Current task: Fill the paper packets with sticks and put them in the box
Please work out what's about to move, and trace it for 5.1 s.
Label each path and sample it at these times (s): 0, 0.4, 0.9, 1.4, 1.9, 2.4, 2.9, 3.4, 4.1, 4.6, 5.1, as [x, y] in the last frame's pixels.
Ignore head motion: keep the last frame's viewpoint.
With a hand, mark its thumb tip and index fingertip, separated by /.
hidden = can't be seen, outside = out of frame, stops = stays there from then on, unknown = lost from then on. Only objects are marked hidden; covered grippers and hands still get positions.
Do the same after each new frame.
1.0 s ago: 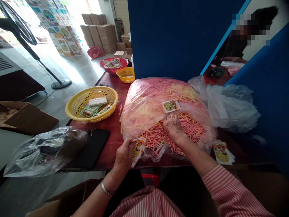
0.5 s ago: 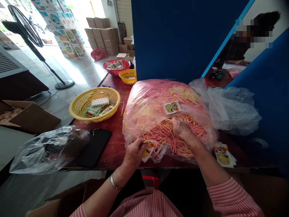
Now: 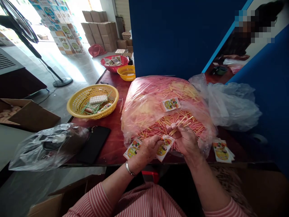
printed paper packet: [165, 147] [163, 148] [166, 145] [164, 146] [164, 149] [161, 151] [157, 147] [158, 146] [208, 143] [220, 149] [220, 149]
small bunch of pink and yellow sticks: [178, 127] [171, 130] [175, 129] [167, 132] hidden hidden hidden hidden hidden hidden hidden
left hand: [162, 141]/[161, 145] [162, 141]/[163, 143] [164, 138]/[164, 139] [164, 140]/[164, 141] [163, 146]/[163, 147] [158, 145]/[158, 149] [153, 142]/[155, 143] [156, 141]/[157, 143] [158, 144]/[156, 138] [133, 146]/[131, 143] [132, 143]/[135, 139]
right hand: [178, 125]/[176, 127] [171, 131]/[167, 133] [172, 129]/[168, 129] [167, 133]/[165, 123] [173, 137]/[172, 136] [166, 128]/[164, 127] [164, 127]/[162, 127] [174, 128]/[180, 123] [211, 142]/[208, 138] [189, 139]/[186, 137] [178, 135]/[176, 135]

